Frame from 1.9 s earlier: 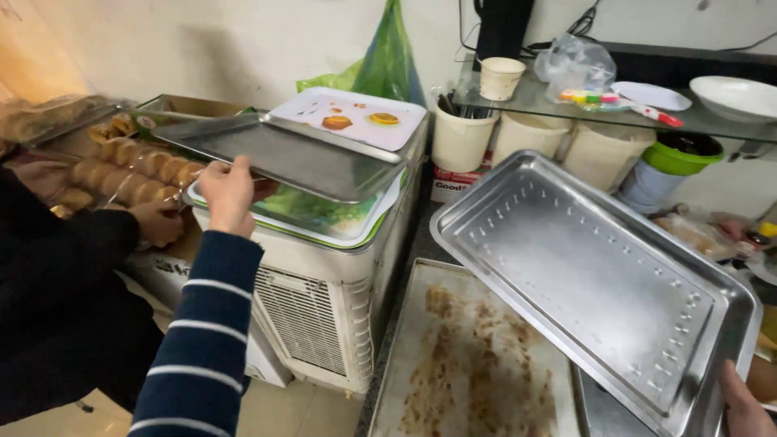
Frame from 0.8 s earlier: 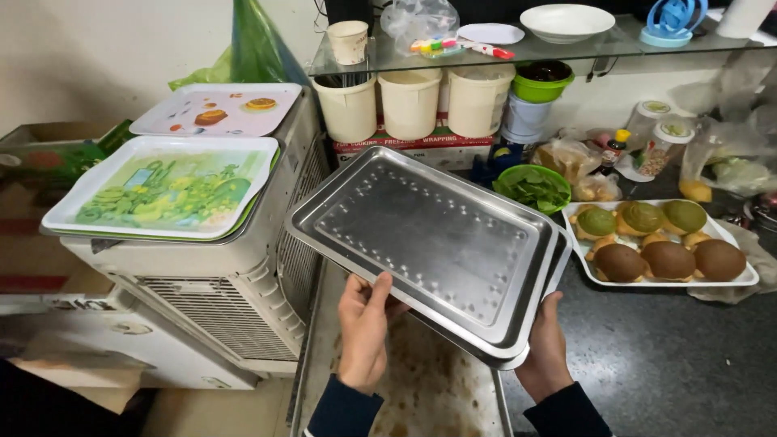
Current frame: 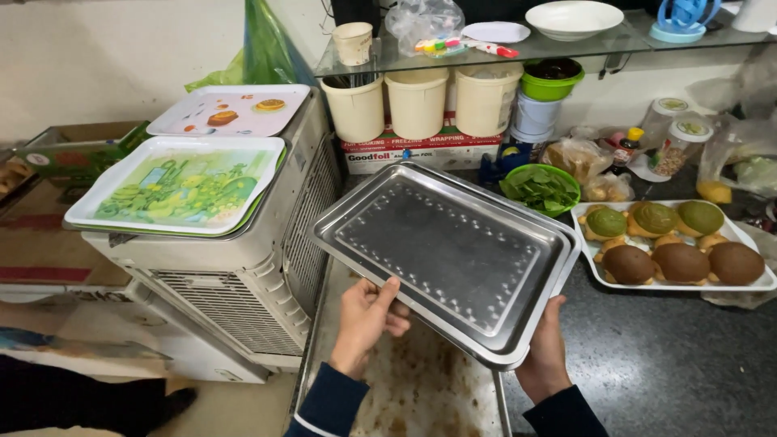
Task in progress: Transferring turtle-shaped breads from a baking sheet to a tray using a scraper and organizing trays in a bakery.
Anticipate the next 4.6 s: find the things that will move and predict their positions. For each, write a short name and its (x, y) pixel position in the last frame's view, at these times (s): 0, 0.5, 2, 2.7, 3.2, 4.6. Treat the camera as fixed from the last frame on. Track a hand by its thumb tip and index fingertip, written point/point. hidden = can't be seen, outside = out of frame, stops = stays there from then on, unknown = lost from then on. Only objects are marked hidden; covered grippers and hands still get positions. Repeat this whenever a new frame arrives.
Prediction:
dimpled steel tray: (444, 252) (433, 245) (351, 187) (199, 188) (235, 151) hidden
white plastic tray with green print: (180, 186) (180, 186) (9, 167) outside (8, 267) outside
left hand: (396, 280)/(388, 296) (385, 272)/(363, 301) outside outside outside (630, 371)/(595, 354)
right hand: (562, 292)/(515, 275) (545, 279)/(504, 260) (441, 190)/(416, 185) (281, 171)/(262, 176) (279, 158)/(281, 184) outside

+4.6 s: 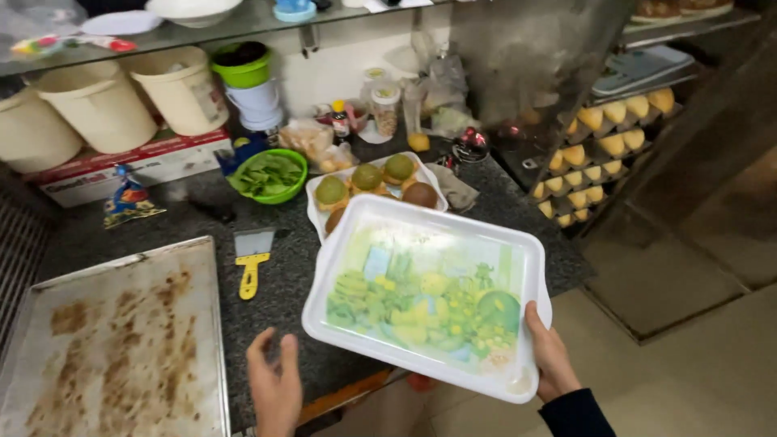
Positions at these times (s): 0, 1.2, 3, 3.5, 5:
white plastic tray with green print: (425, 295) (409, 328) (358, 287) hidden hidden
left hand: (289, 338)/(275, 332) (364, 364)/(357, 374) outside outside unknown
right hand: (526, 303)/(512, 306) (491, 258)/(489, 268) (413, 399)/(402, 397) outside unknown

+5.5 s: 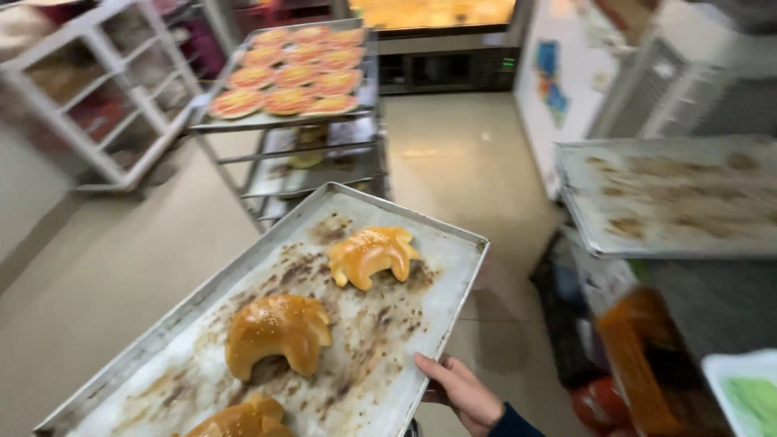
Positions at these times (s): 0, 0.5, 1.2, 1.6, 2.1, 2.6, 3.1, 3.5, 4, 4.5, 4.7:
stained paper-lined baking sheet: (279, 334) (525, 250) (650, 191) (645, 198) (648, 208) (681, 180) stops
golden turtle-shaped bread: (240, 421) (476, 278) (626, 169) (627, 171) (633, 177) (633, 177) (633, 177) (612, 180) (611, 180) (662, 151) (745, 199)
golden turtle-shaped bread: (278, 330) (535, 228) (667, 169) (661, 176) stops
golden turtle-shaped bread: (373, 254) (655, 215) (763, 176) (756, 180) (758, 187) stops
yellow-handled scraper: outside outside outside outside outside outside (614, 161) (593, 228) (601, 213) (597, 195) (615, 177)
right hand: (418, 352)/(408, 352) (682, 306)/(656, 308) (764, 235)/(742, 254) (776, 245)/(749, 268) outside (773, 257)/outside (646, 204)/(641, 189) (613, 193)/(613, 158) (608, 196)/(599, 161) (645, 168)/(671, 142) (737, 206)/outside

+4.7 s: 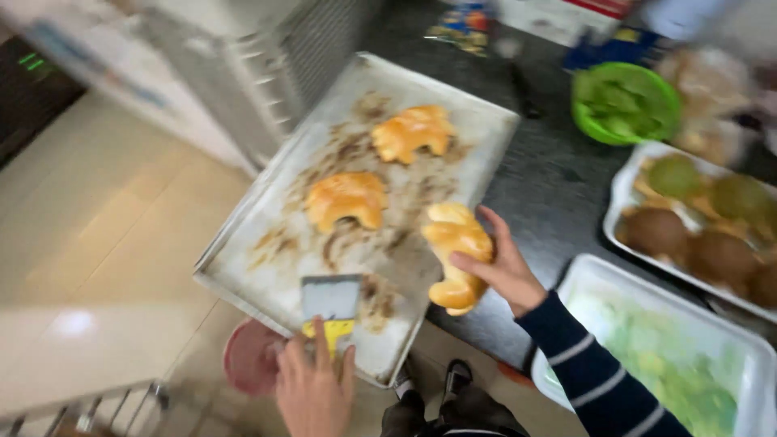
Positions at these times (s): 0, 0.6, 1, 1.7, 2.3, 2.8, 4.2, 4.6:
golden turtle-shaped bread: (459, 255) (622, 310) (610, 309) stops
golden turtle-shaped bread: (346, 198) (346, 198) (346, 198) (343, 200) (350, 201) (370, 192) (438, 228) (703, 306)
yellow-handled scraper: (329, 323) (370, 324) (356, 316) (325, 301) (333, 229) (307, 266) (297, 342) (466, 338)
left hand: (353, 348)/(317, 318) (528, 372)/(534, 337) (376, 327)/(353, 298) (328, 328)/(322, 309) (345, 253)/(336, 236) (319, 291)/(309, 273) (308, 368)/(291, 346) (449, 362)/(441, 338)
right hand: (455, 257)/(481, 209) (647, 317)/(652, 340) (645, 320)/(652, 327) (349, 205)/(345, 151) (341, 215)/(316, 164) (343, 195)/(351, 141) (458, 282)/(435, 208) (735, 362)/(740, 283)

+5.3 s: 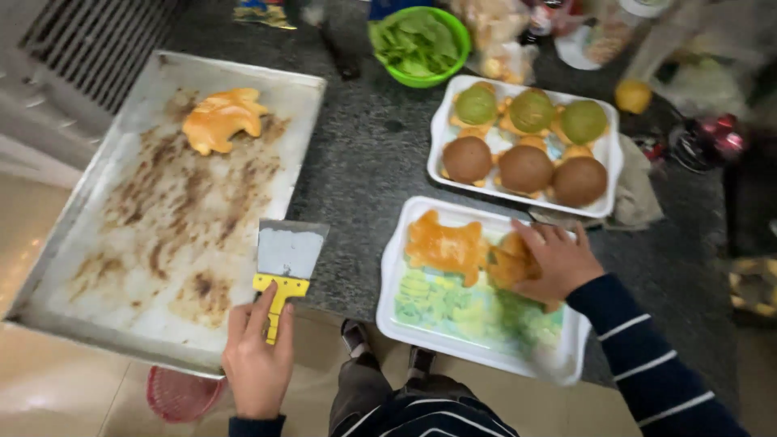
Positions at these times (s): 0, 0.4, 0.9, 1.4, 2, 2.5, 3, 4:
golden turtle-shaped bread: (225, 119) (225, 119) (225, 119) (220, 121) (217, 115) (215, 177) (207, 198) (436, 317)
yellow-handled scraper: (283, 279) (193, 227) (215, 171) (226, 156) (184, 229) (129, 264) (103, 280) (252, 310)
left hand: (287, 308)/(269, 284) (200, 248)/(187, 234) (223, 185)/(214, 175) (233, 173)/(222, 158) (192, 252)/(179, 234) (138, 286)/(117, 272) (115, 301)/(92, 291) (256, 338)/(240, 318)
right hand: (514, 287)/(514, 217) (322, 211)/(315, 172) (257, 245)/(258, 216) (254, 233)/(256, 205) (201, 83)/(210, 62) (214, 135)/(243, 139) (231, 199)/(159, 189) (437, 350)/(425, 280)

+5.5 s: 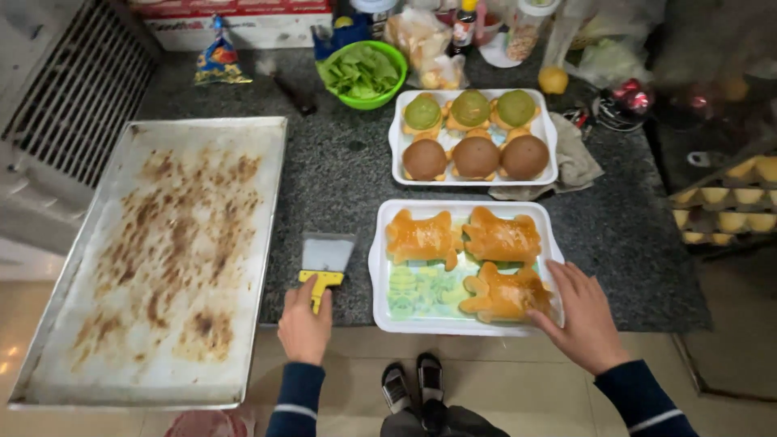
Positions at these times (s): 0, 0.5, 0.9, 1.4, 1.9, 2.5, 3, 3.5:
yellow-handled scraper: (323, 273) hidden hidden hidden hidden hidden hidden outside
right hand: (527, 312)/(548, 262) (624, 352)/(651, 325) outside outside outside outside outside outside

